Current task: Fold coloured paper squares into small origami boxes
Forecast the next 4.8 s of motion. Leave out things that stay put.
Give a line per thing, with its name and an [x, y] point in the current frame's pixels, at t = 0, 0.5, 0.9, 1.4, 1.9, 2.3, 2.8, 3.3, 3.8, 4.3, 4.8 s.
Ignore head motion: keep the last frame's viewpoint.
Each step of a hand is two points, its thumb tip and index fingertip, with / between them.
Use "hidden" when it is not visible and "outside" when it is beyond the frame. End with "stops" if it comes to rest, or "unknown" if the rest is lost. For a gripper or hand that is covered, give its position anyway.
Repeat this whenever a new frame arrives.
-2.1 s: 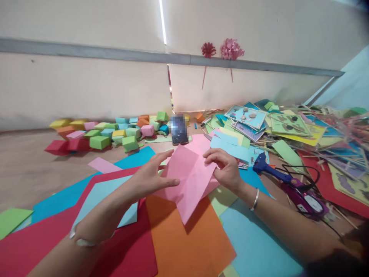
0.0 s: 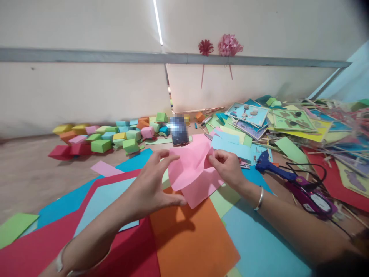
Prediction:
pink paper square: [192, 167] [185, 164] [186, 166] [185, 175] [187, 181] [191, 186] [191, 187] [190, 185] [191, 185] [193, 185] [195, 185]
left hand: [188, 195]/[181, 159] [169, 164]/[167, 154] [170, 165]/[169, 160] [168, 169]/[171, 171] [173, 172]/[171, 179] [174, 180]/[175, 183] [175, 182]/[176, 183] [178, 180]/[181, 183] [189, 173]/[181, 181] [194, 179]/[181, 186] [192, 184]/[192, 182]

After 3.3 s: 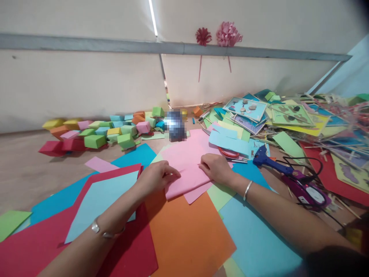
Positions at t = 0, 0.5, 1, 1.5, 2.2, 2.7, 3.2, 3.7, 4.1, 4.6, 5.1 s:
left hand: [175, 175]/[179, 178] [187, 168]/[178, 176] [192, 174]/[178, 180] [189, 179]/[190, 176] [186, 180]/[191, 181] [184, 181]/[189, 182] [185, 182]/[192, 179] [185, 183]/[190, 182] [186, 183]/[192, 181] [186, 182]/[189, 184] [190, 178]/[185, 184]
right hand: [200, 165]/[203, 167] [200, 165]/[202, 167] [200, 165]/[202, 167] [200, 164]/[199, 161] [193, 178]/[195, 180] [200, 191]/[200, 193] [207, 203]/[193, 195] [225, 193]/[219, 195] [208, 202]/[201, 199] [200, 198]/[194, 199] [189, 201]/[178, 196]

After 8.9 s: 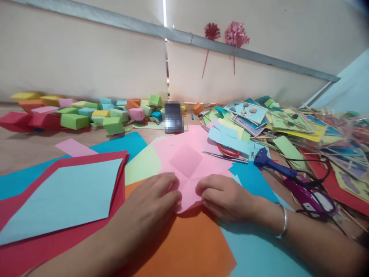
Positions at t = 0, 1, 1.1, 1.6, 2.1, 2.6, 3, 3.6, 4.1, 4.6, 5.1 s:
left hand: [175, 202]/[171, 217] [169, 217]/[173, 230] [168, 216]/[172, 230] [168, 216]/[171, 231] [177, 213]/[186, 211] [197, 240]/[201, 204] [180, 227]/[183, 226] [194, 241]/[200, 218] [180, 221]/[181, 196] [183, 232]/[189, 207] [175, 224]/[189, 205]
right hand: [203, 199]/[204, 206] [202, 188]/[208, 199] [202, 188]/[207, 198] [201, 189]/[205, 199] [205, 189]/[205, 194] [213, 190]/[212, 197] [214, 192]/[212, 197] [212, 186]/[210, 193] [215, 180]/[206, 179] [204, 195]/[211, 198] [197, 184]/[209, 188]

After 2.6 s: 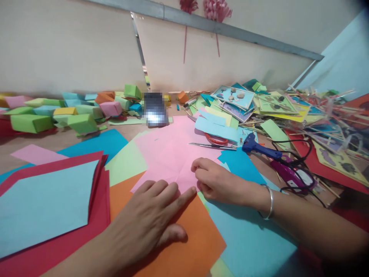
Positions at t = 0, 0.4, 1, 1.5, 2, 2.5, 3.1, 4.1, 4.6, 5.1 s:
left hand: [188, 230]/[191, 196] [169, 222]/[174, 219] [182, 233]/[188, 210] [170, 215]/[170, 191] [173, 225]/[178, 200] [162, 220]/[175, 200] [171, 219]/[180, 203] [170, 215]/[180, 204] [186, 209]/[194, 192] [171, 226]/[179, 216]
right hand: [202, 180]/[201, 188] [204, 182]/[201, 188] [201, 177]/[199, 184] [203, 171]/[194, 171] [192, 187]/[200, 189] [185, 177]/[198, 179] [185, 178]/[198, 178] [188, 189]/[200, 173] [205, 181]/[212, 171] [205, 180]/[212, 170]

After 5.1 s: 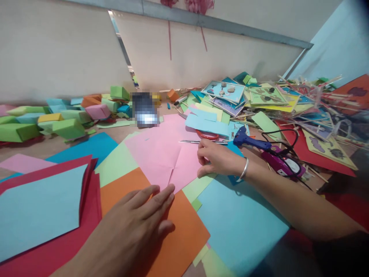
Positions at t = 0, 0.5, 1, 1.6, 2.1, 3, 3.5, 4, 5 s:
pink paper square: [174, 167] [174, 167] [171, 161] [170, 173] [172, 174] [172, 174] [173, 173] stops
left hand: [163, 222]/[172, 212] [161, 209]/[165, 207] [169, 211]/[172, 182] [160, 204]/[161, 202] [159, 220]/[168, 202] [165, 220]/[166, 218] [163, 216]/[166, 211] [161, 215]/[167, 210] [171, 214]/[167, 212]
right hand: [197, 176]/[203, 166] [201, 155]/[197, 154] unknown

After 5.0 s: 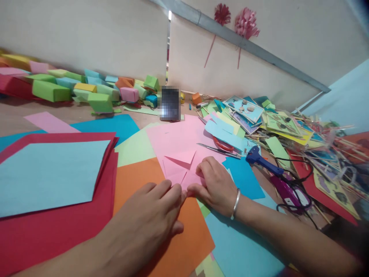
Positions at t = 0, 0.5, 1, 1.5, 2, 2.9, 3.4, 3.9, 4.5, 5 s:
pink paper square: [188, 171] [187, 171] [187, 170] [182, 164] [183, 171] [188, 172] stops
left hand: [176, 213]/[173, 211] [173, 217]/[178, 210] [174, 218]/[174, 215] [169, 201]/[173, 187] [171, 215]/[175, 196] [179, 217]/[191, 205] [181, 215]/[184, 207] [177, 217]/[182, 215] [181, 220]/[185, 211] [179, 219]/[187, 205]
right hand: [187, 181]/[197, 176] [209, 183]/[217, 171] [208, 184]/[216, 171] [219, 170]/[202, 161] [210, 187]/[208, 192] [189, 181]/[196, 181] [197, 182]/[207, 183] [192, 181]/[207, 179] [191, 181]/[207, 178] [188, 183]/[207, 176]

